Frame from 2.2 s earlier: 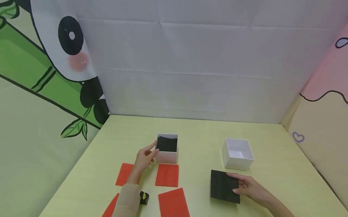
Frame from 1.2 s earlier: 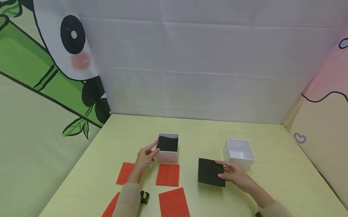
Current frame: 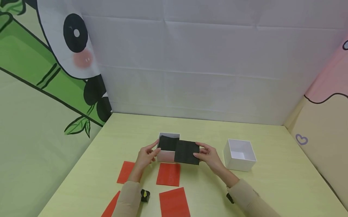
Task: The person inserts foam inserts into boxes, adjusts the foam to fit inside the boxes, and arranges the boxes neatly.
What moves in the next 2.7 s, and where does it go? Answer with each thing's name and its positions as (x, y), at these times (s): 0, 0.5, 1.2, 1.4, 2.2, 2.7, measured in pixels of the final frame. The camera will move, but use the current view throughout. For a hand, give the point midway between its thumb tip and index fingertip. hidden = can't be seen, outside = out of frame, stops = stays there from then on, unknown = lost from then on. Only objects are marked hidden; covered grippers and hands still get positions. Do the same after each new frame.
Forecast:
black foam square: (187, 153) (176, 143) (171, 140) (168, 142) (172, 140) hidden
right hand: (189, 148) (178, 139) (173, 135) (170, 137) (169, 137) unknown

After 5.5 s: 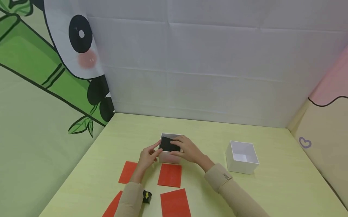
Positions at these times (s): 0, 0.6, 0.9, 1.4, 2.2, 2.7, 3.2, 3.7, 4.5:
left hand: (157, 144) (161, 141) (161, 142) (168, 150) (184, 164) (188, 170) (191, 173) (200, 174) (202, 178)
right hand: (166, 148) (176, 143) (179, 143) (185, 144) (200, 145) (214, 147) (227, 149) (240, 150) (248, 149)

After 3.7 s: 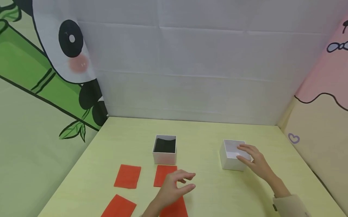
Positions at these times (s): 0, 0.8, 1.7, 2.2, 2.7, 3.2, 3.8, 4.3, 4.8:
red foam square: (174, 207) (174, 207) (174, 207) (174, 207) (174, 207) (174, 207) (173, 206) (174, 206) (177, 198)
left hand: (190, 179) (192, 182) (188, 186) (180, 193) (172, 199) (167, 206) (166, 210) (166, 207) (170, 197)
right hand: (233, 153) (241, 152) stops

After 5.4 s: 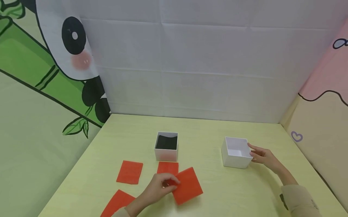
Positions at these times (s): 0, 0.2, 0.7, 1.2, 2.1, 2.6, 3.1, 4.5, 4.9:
red foam square: (186, 186) (187, 185) (192, 175) (200, 171) (212, 165) (220, 156) (230, 147) (239, 146) (239, 146)
left hand: (174, 184) (173, 182) (180, 170) (187, 161) (197, 155) (204, 146) (214, 137) (222, 136) (224, 136)

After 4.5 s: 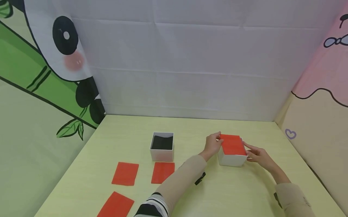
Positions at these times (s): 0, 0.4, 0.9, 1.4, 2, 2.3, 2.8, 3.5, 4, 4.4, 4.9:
left hand: (217, 135) (218, 136) (220, 138) (224, 140) (223, 146) (224, 149) (225, 151) (225, 154) (225, 146) (226, 147) (226, 149)

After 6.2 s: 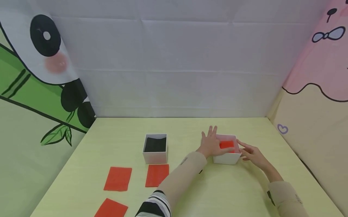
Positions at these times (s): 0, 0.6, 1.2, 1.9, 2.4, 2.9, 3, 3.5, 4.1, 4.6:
left hand: (222, 145) (222, 141) (217, 148) (205, 156) (197, 160) (189, 164) (187, 164) (178, 167) (164, 170) (152, 174)

